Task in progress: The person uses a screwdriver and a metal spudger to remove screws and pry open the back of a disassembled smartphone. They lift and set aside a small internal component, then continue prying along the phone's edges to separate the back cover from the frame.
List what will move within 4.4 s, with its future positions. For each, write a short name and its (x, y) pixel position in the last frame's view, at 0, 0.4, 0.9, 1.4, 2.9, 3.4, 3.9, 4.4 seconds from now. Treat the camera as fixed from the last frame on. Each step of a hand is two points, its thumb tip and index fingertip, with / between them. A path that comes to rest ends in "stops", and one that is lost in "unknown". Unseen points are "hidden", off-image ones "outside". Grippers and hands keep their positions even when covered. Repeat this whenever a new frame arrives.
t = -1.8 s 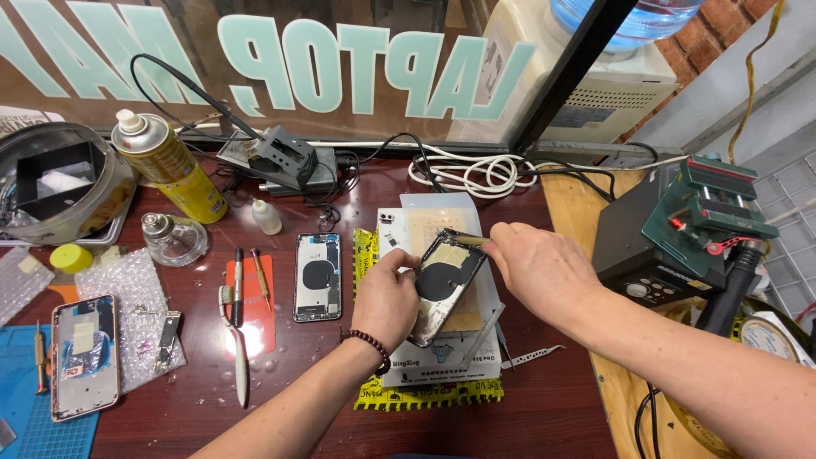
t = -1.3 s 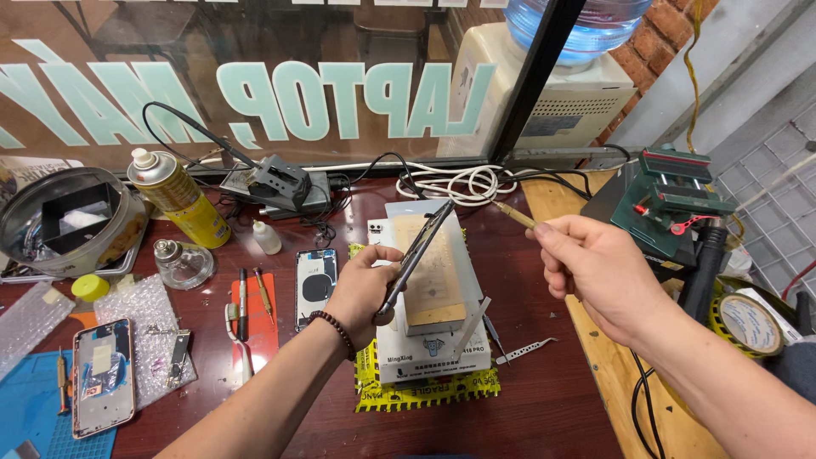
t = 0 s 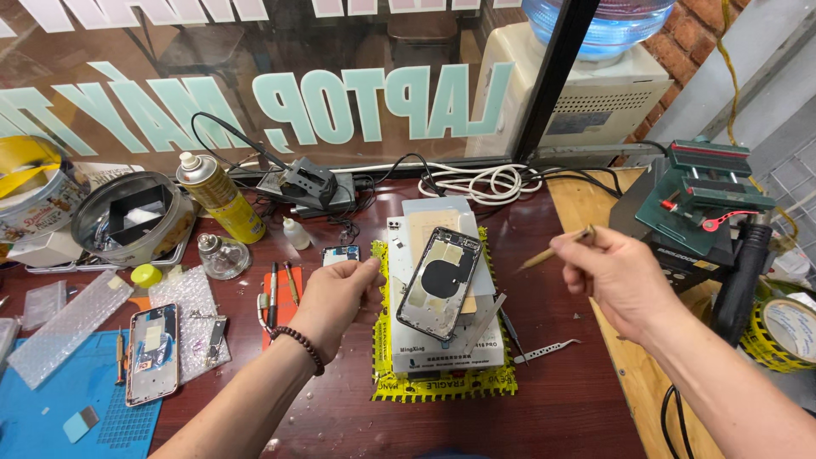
brass precision screwdriver: (557, 247) (534, 246) (368, 248) (400, 267) (402, 223) stops
thin metal spudger: (511, 333) (511, 333) (511, 333) (525, 327) (470, 241) stops
left hand: (375, 262)/(378, 287) (369, 282)/(369, 276) (387, 268)/(395, 259) (414, 270)/(422, 276) (420, 240)/(417, 237) stops
right hand: (560, 245)/(557, 249) (546, 225)/(540, 225) (515, 230)/(518, 231) (510, 302)/(510, 274) (481, 248)/(486, 244) (477, 248)/(480, 246) stops

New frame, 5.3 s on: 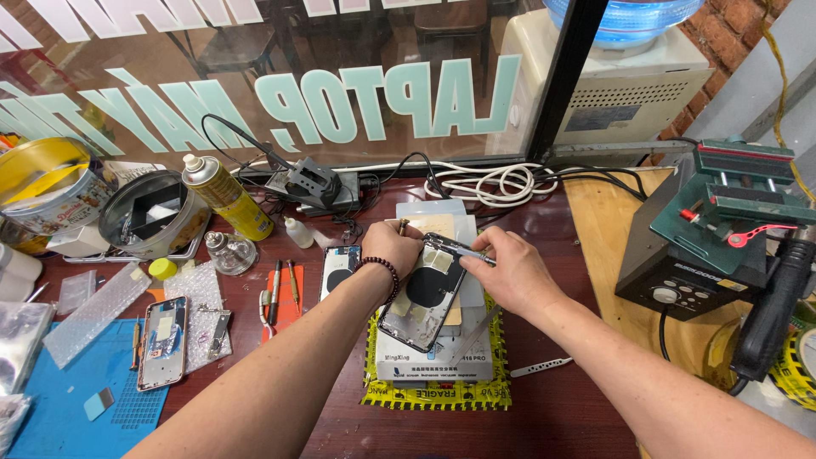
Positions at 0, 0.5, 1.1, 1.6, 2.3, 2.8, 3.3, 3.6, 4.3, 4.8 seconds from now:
open phone back housing with black charging coil: (425, 292) (427, 292) (430, 290) (433, 289) (440, 290) (452, 292) stops
brass precision screwdriver: (402, 227) (403, 227) (405, 227) (408, 225) (415, 224) (429, 223) stops
thin metal spudger: (468, 252) (468, 250) (544, 241) (562, 296) stops
perforated curved metal tweezers: (541, 366) (541, 366) (541, 366) (533, 369) (509, 202) (440, 205) (434, 204) (427, 206) (423, 191) (431, 191)
left hand: (419, 246)/(419, 241) (420, 246)/(420, 241) (422, 245)/(423, 240) (425, 243)/(428, 238) (434, 245)/(434, 240) (442, 240)/(444, 237) (442, 237)/(441, 236) (440, 234)/(439, 235) (441, 238)/(443, 234) (441, 240)/(446, 236)
right hand: (465, 259)/(479, 250) (470, 257)/(479, 247) (559, 252)/(561, 252) (549, 367)/(541, 336) (514, 210)/(511, 207) (459, 217)/(459, 213) (455, 218)/(455, 212) (452, 220)/(453, 212) (446, 207)/(448, 209) (455, 206)/(453, 205)

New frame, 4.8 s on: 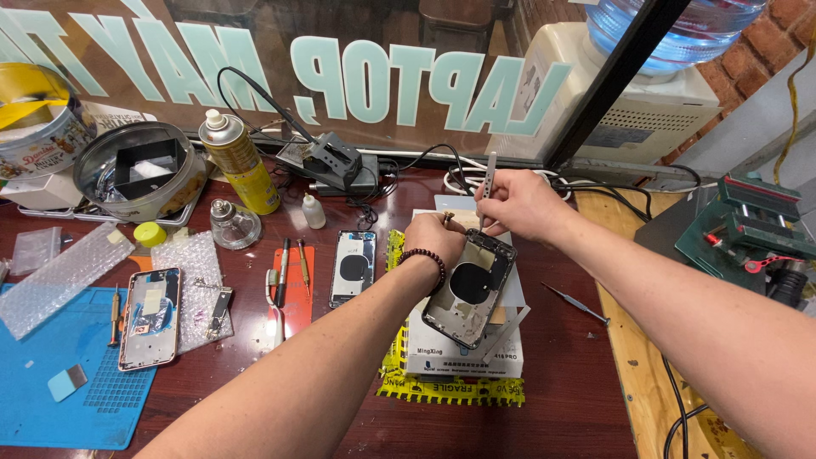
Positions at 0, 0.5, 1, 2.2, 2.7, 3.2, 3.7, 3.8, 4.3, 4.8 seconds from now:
brass precision screwdriver: (446, 219) (441, 221) (442, 220) (450, 239) (312, 281) (196, 397) (204, 388) (205, 383) (322, 268) (404, 293)
perforated curved metal tweezers: (488, 185) (508, 211) (501, 213) (529, 200) (472, 193) (417, 203) (454, 188) (455, 188) (544, 186) (560, 211)
left hand: (458, 236)/(462, 232) (455, 240)/(460, 234) (456, 238)/(459, 234) (473, 245)/(470, 249) (339, 275)/(334, 275) (215, 394)/(207, 389) (215, 388)/(205, 388) (211, 389)/(204, 389) (344, 271)/(347, 278) (416, 299)/(414, 295)
right hand: (481, 203)/(478, 202) (489, 222)/(488, 215) (484, 224)/(485, 217) (504, 214)/(503, 207) (452, 204)/(449, 198) (403, 217)/(400, 211) (441, 199)/(438, 192) (443, 198)/(440, 191) (526, 193)/(523, 188) (540, 218)/(537, 212)

